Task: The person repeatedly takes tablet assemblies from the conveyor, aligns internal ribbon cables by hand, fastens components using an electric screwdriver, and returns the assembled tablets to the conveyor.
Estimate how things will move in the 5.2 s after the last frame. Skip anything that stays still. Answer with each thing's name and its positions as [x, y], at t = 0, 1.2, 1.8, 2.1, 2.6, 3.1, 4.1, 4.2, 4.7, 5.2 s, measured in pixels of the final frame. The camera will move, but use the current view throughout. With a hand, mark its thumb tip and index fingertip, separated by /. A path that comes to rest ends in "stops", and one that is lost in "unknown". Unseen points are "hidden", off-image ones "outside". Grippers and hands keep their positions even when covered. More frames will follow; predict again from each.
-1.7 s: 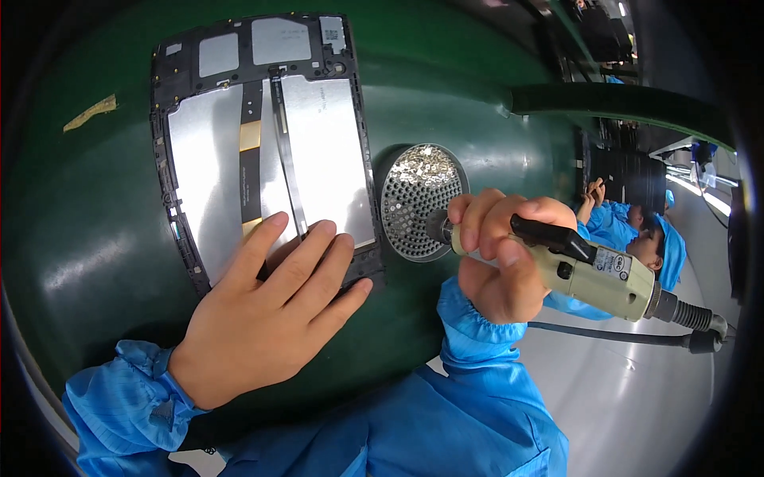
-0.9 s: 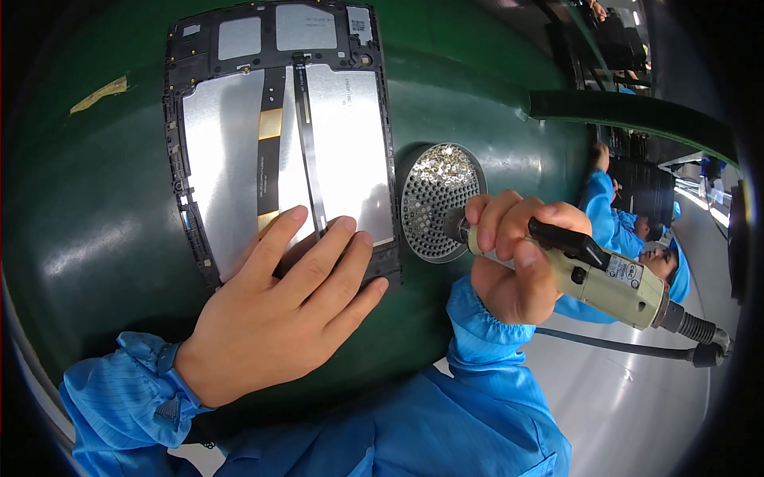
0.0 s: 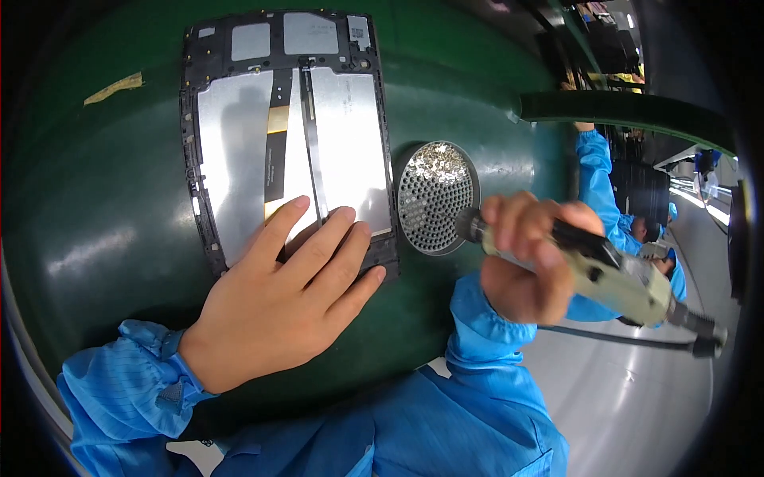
beige electric screwdriver: [593, 270] [556, 345] [575, 259] [569, 256] [580, 354] [530, 379] [605, 309] [595, 270] [569, 249] [566, 241]
left hand: [336, 299]/[367, 276] [340, 297]/[364, 268] [341, 297]/[366, 270] [337, 297]/[364, 273] [332, 303]/[345, 290] [342, 303]/[340, 288] [337, 307]/[367, 275] [335, 304]/[358, 274] [332, 293]/[342, 269] [336, 291]/[346, 271]
right hand: [549, 254]/[583, 202] [475, 342]/[509, 299] [508, 241]/[539, 196] [501, 235]/[536, 192] [536, 361]/[585, 312] [442, 375]/[490, 329] [557, 274]/[588, 248] [553, 241]/[577, 223] [524, 228]/[551, 211] [529, 223]/[546, 204]

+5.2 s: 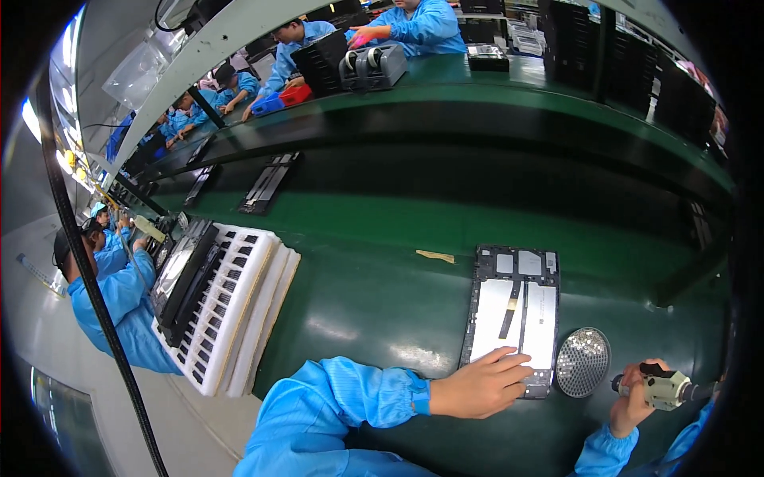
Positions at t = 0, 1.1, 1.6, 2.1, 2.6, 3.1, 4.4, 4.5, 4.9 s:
beige electric screwdriver: [660, 389] [657, 386] [660, 383] [670, 386] [636, 374] [633, 377] [655, 394] stops
black and silver tablet assembly: [513, 320] [424, 189] stops
round perforated screw tray: [583, 363] [583, 363] [563, 361] [569, 376] [578, 376] stops
left hand: [509, 403]/[519, 389] [536, 310]/[550, 269] [546, 388]/[603, 331] [545, 381]/[569, 325] [546, 383]/[567, 336] [547, 386]/[568, 339] unknown
right hand: [635, 378]/[649, 363] [631, 370]/[648, 359] [636, 370]/[652, 356] [639, 375]/[658, 357] [603, 374]/[621, 351] [599, 375]/[618, 354] [634, 382]/[649, 365] stops

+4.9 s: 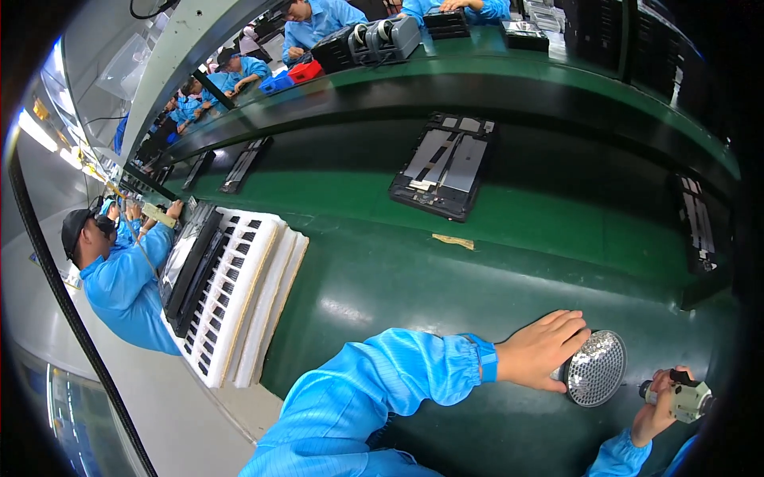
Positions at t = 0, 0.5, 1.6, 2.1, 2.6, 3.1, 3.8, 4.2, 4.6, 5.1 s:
beige electric screwdriver: [683, 397] [687, 396] [697, 391] [702, 389] hidden hidden [702, 383] hidden hidden hidden
black and silver tablet assembly: [696, 223] [696, 223] [696, 223] [696, 223] [696, 223] [696, 223] [678, 215] [615, 280] [586, 320] [590, 323]
right hand: [667, 383]/[680, 367] [667, 383]/[681, 365] [678, 377]/[691, 363] [685, 376]/[696, 362] [690, 380]/[701, 366] [689, 379]/[704, 367] [691, 374]/[701, 364] [692, 373]/[708, 360] stops

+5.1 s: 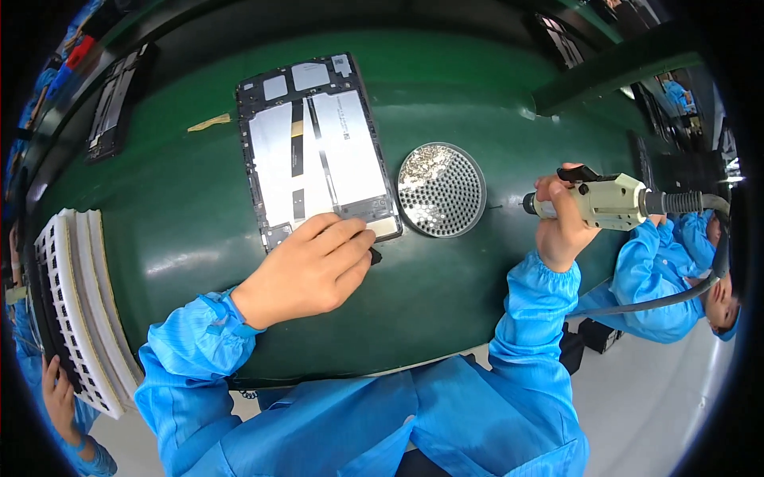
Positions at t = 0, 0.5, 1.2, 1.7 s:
beige electric screwdriver: [603, 203] [603, 206] [469, 230] [434, 211]
left hand: [351, 271]/[366, 254] [362, 251]/[367, 227] [359, 251]/[378, 229] [365, 253]/[376, 230]
right hand: [558, 184]/[569, 165] [557, 187]/[572, 165] [444, 257]/[461, 195] [417, 241]/[429, 183]

